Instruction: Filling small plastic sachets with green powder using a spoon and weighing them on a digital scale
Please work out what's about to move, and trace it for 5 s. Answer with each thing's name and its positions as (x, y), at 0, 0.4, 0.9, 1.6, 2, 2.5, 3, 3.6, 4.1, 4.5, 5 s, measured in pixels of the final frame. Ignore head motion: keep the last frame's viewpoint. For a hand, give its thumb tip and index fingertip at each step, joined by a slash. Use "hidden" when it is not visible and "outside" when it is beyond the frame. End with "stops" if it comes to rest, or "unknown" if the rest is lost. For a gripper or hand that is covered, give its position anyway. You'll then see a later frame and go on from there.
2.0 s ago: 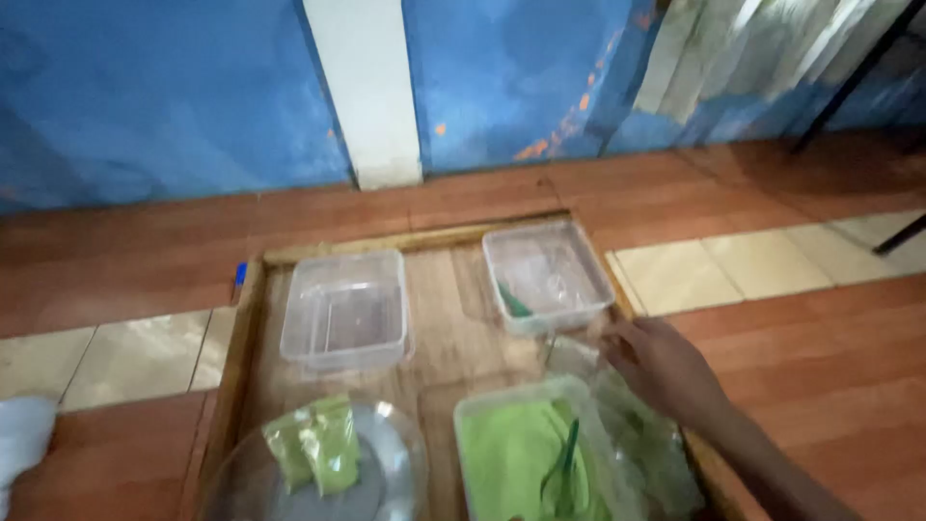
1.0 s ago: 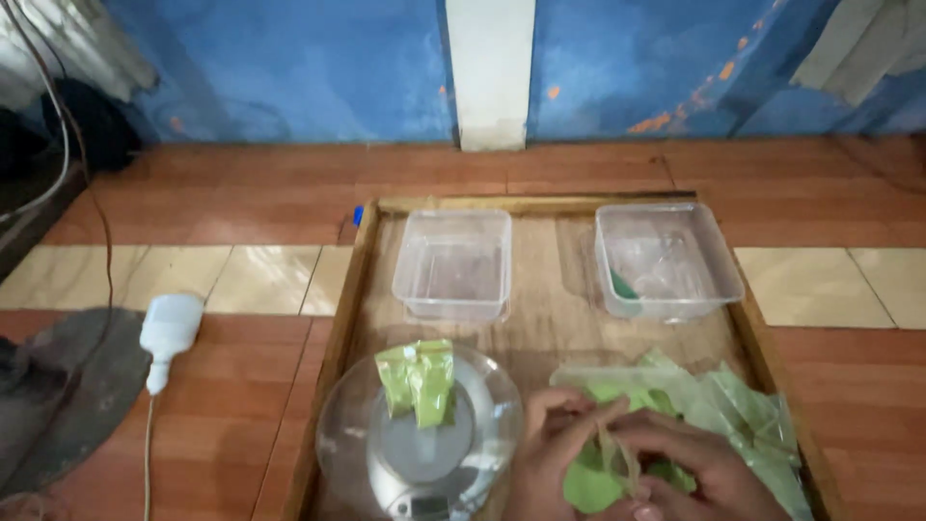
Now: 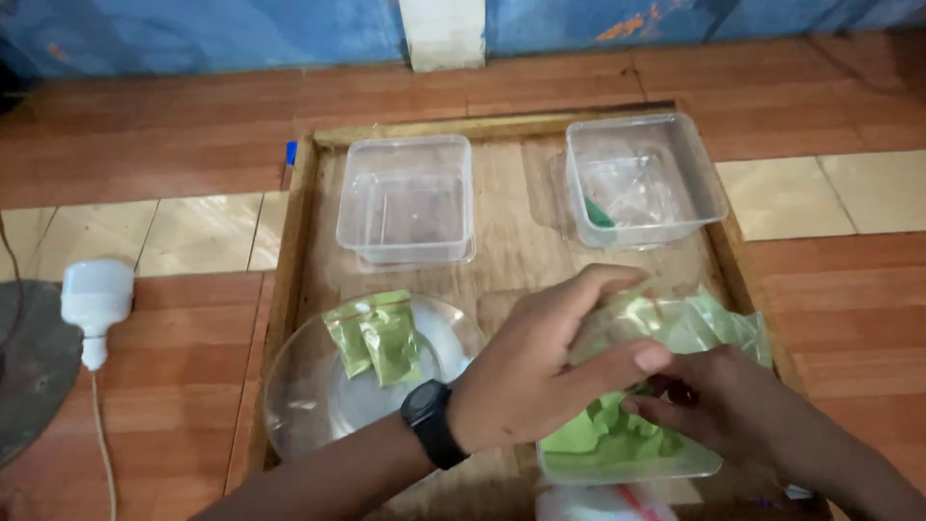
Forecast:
small clear plastic sachet: (622, 318) (578, 332) (596, 369) (601, 392) (604, 394) (612, 396) (587, 388) (596, 399) (602, 386) stops
green plastic spoon: (645, 394) (659, 346) (680, 342) (743, 345) (719, 360) (701, 386) (652, 374) (720, 351) (718, 348) (636, 374) (650, 363)
left hand: (649, 346)/(655, 278) (580, 341)/(609, 323) (613, 383)/(602, 349) (632, 413)/(618, 372) (636, 409)/(628, 378) (630, 405)/(640, 394) (588, 393)/(596, 405) (611, 401)/(591, 414) (609, 396)/(613, 381) (602, 393)/(607, 395) (607, 384)/(602, 386)
right hand: (631, 409)/(660, 408) (681, 340)/(677, 337) (706, 311)/(688, 354) (784, 308)/(754, 331) (758, 329)/(729, 346) (717, 381)/(707, 377) (656, 370)/(650, 365) (771, 308)/(744, 329) (759, 344)/(783, 350) (653, 376)/(647, 369) (675, 346)/(671, 360)

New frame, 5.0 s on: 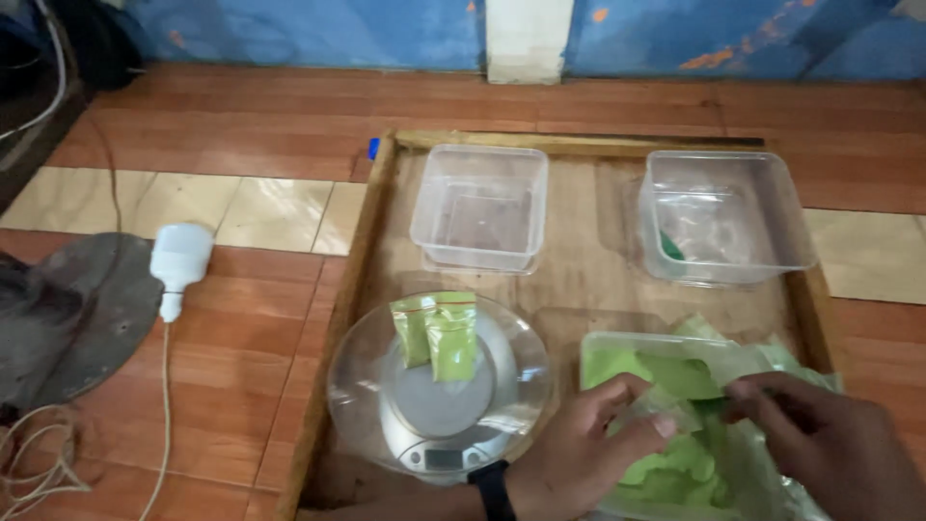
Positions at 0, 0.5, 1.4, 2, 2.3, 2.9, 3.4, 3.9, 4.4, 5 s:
green plastic spoon: (721, 404) (804, 396) (709, 411) (800, 403) (825, 402) (736, 405) (776, 411) (784, 423) (693, 423) (807, 396)
left hand: (671, 418)/(664, 419) (687, 445)/(680, 409) (660, 409)/(658, 412) (685, 441)/(682, 419) (676, 431)/(662, 404) (660, 419)/(654, 436) (682, 429)/(682, 416) (681, 432)/(685, 424) (643, 404)/(660, 421) (667, 420)/(672, 416)
right hand: (738, 393)/(731, 407) (890, 377)/(851, 385) (723, 400)/(711, 417) (881, 389)/(849, 395) (925, 407)/(894, 394) (753, 388)/(740, 410) (843, 406)/(810, 403) (855, 446)/(815, 414) (695, 419)/(695, 414) (882, 368)/(841, 382)

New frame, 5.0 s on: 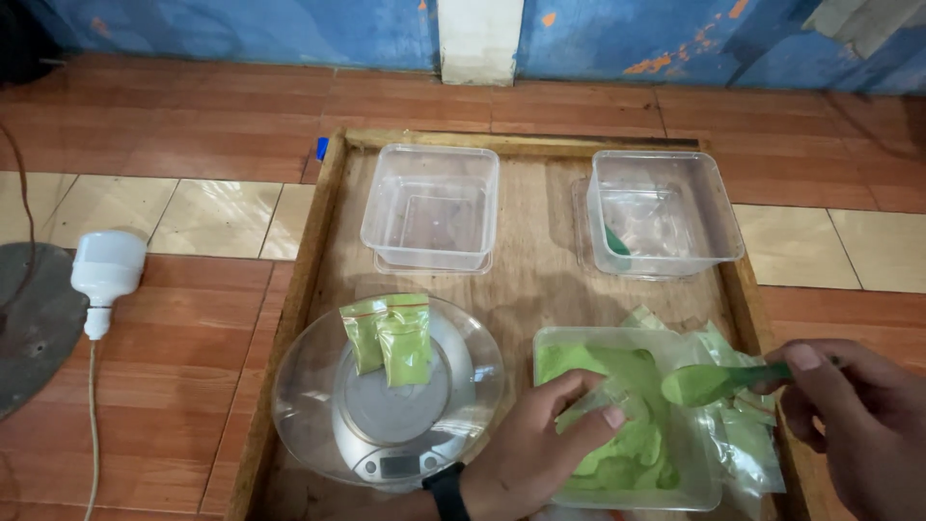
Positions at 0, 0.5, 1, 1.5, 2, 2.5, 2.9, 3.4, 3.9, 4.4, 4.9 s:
green plastic spoon: (741, 376) (751, 376) (644, 401) (742, 377) (698, 384) (675, 391) (727, 385) (655, 402) (694, 386) (744, 389) (643, 405)
left hand: (616, 409)/(621, 404) (615, 411)/(622, 402) (590, 390)/(603, 409) (612, 409)/(620, 393) (602, 397)/(609, 414) (600, 398)/(611, 406) (620, 411)/(617, 408) (597, 387)/(584, 420) (605, 398)/(600, 406) (620, 406)/(626, 395) (598, 396)/(604, 409)
right hand: (803, 346)/(769, 361) (823, 376)/(787, 374) (656, 400)/(653, 389) (813, 355)/(777, 367) (726, 371)/(714, 376) (699, 376)/(685, 379) (791, 374)/(760, 379) (673, 405)/(671, 397) (733, 361)/(713, 390) (819, 395)/(788, 387) (656, 402)/(652, 396)

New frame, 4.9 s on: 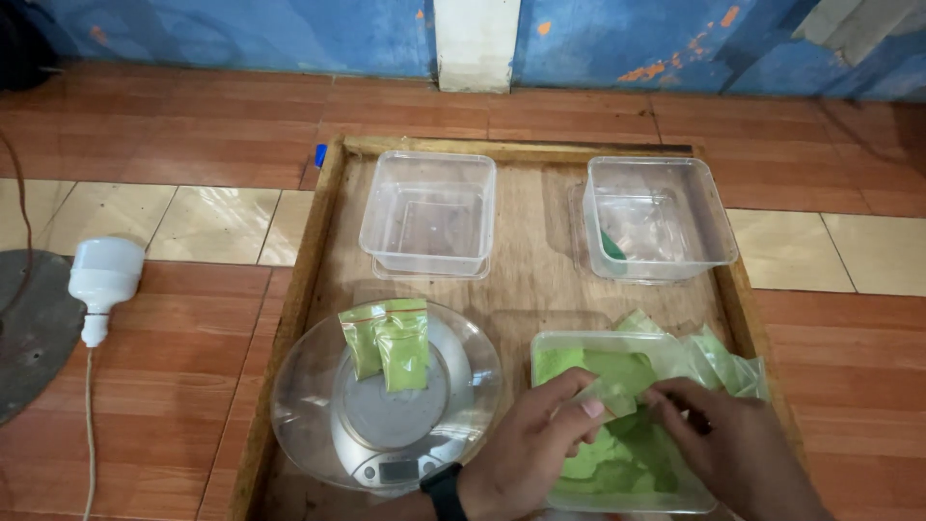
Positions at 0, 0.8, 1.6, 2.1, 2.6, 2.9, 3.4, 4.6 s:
small clear plastic sachet: (603, 399) (617, 414) (603, 393) (606, 404) (602, 399) (605, 402) (598, 410) (596, 406)
green plastic spoon: (644, 411) (748, 395) (648, 408) (742, 382) (674, 399) (648, 413) (732, 383) (696, 392)
left hand: (599, 402)/(605, 416) (607, 424)/(621, 429) (605, 403)/(616, 393) (614, 410)/(614, 407) (610, 404)/(613, 406) (610, 407)/(610, 402) (618, 417)/(614, 404) (614, 414)/(612, 393)
right hand: (656, 409)/(652, 402) (817, 376)/(794, 383) (658, 402)/(655, 397) (810, 364)/(782, 372) (705, 398)/(692, 392) (653, 411)/(650, 409) (785, 356)/(757, 383) (731, 373)/(707, 384)

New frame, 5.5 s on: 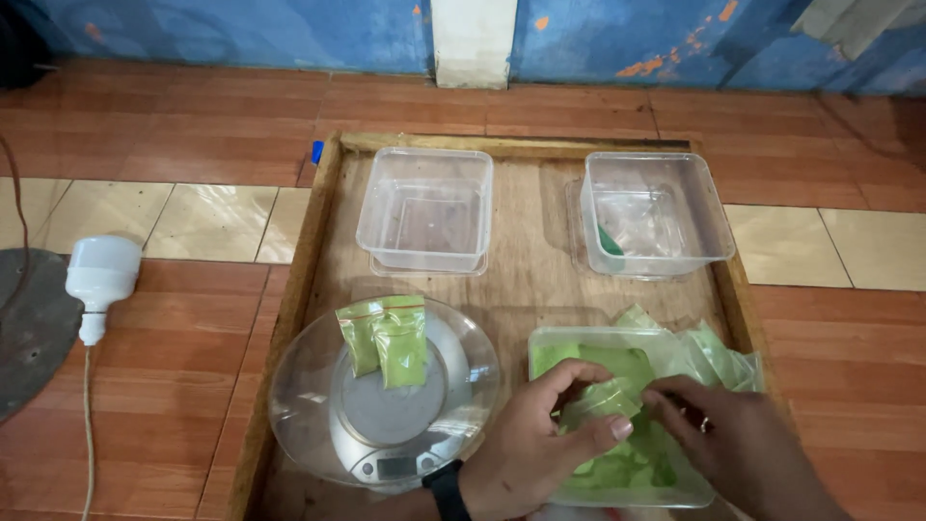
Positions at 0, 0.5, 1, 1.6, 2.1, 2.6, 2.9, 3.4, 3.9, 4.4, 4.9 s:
small clear plastic sachet: (600, 404) (600, 395) (600, 412) (605, 396) (599, 404) (603, 402) (603, 401) (598, 402) (595, 393) (594, 394) (586, 392)
green plastic spoon: (648, 408) (701, 379) (705, 397) (637, 414) (727, 378) (752, 376) (644, 411) (731, 374) (722, 369) (656, 397) (680, 388)
left hand: (623, 420)/(613, 380) (608, 402)/(607, 415) (621, 423)/(620, 395) (598, 399)/(616, 409) (618, 415)/(618, 410) (616, 413)/(619, 401) (614, 411)/(620, 406) (613, 411)/(611, 412) (603, 403)/(602, 380) (602, 397)/(611, 408) (597, 402)/(602, 395)
right hand: (654, 406)/(651, 402) (738, 354)/(716, 377) (749, 401)/(721, 387) (645, 413)/(642, 400) (782, 349)/(752, 366) (813, 376)/(779, 374) (646, 405)/(645, 404) (789, 351)/(757, 362) (767, 363)/(746, 370) (671, 385)/(664, 396) (706, 367)/(686, 395)

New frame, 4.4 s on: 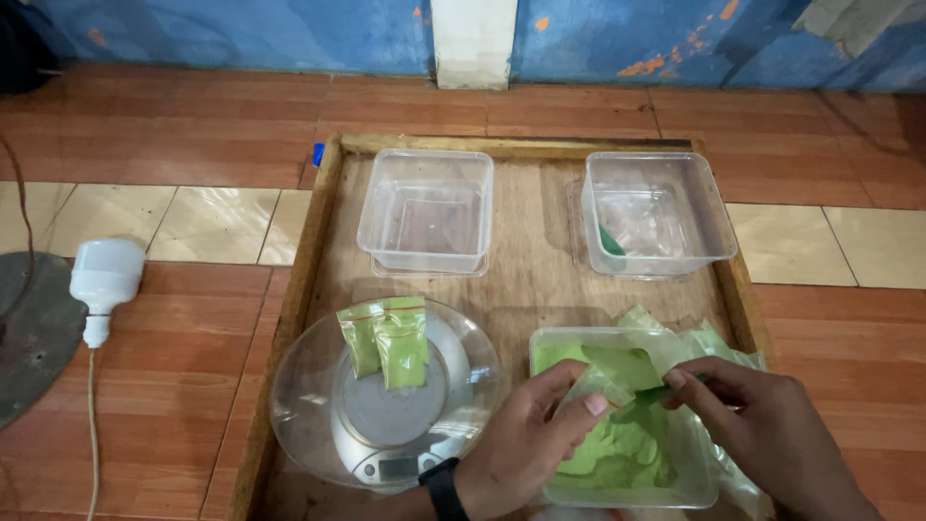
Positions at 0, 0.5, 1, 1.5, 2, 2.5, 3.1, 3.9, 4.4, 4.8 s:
green plastic spoon: (658, 394) (682, 385) (722, 386) (641, 405) (732, 371) (706, 368) (685, 386) (651, 408) (691, 379) (707, 383)
left hand: (603, 395)/(612, 406) (598, 400)/(603, 393) (616, 413)/(612, 396) (607, 395)/(615, 399) (609, 399)/(602, 415) (600, 395)/(610, 400) (607, 403)/(609, 389) (610, 404)/(612, 403) (614, 412)/(611, 395) (623, 425)/(618, 391)
right hand: (673, 382)/(666, 392) (708, 363)/(688, 392) (768, 403)/(745, 378) (646, 403)/(640, 402) (791, 347)/(757, 357) (752, 367)/(732, 362) (719, 358)/(700, 394) (660, 404)/(654, 391) (729, 358)/(710, 381) (759, 380)/(734, 377)

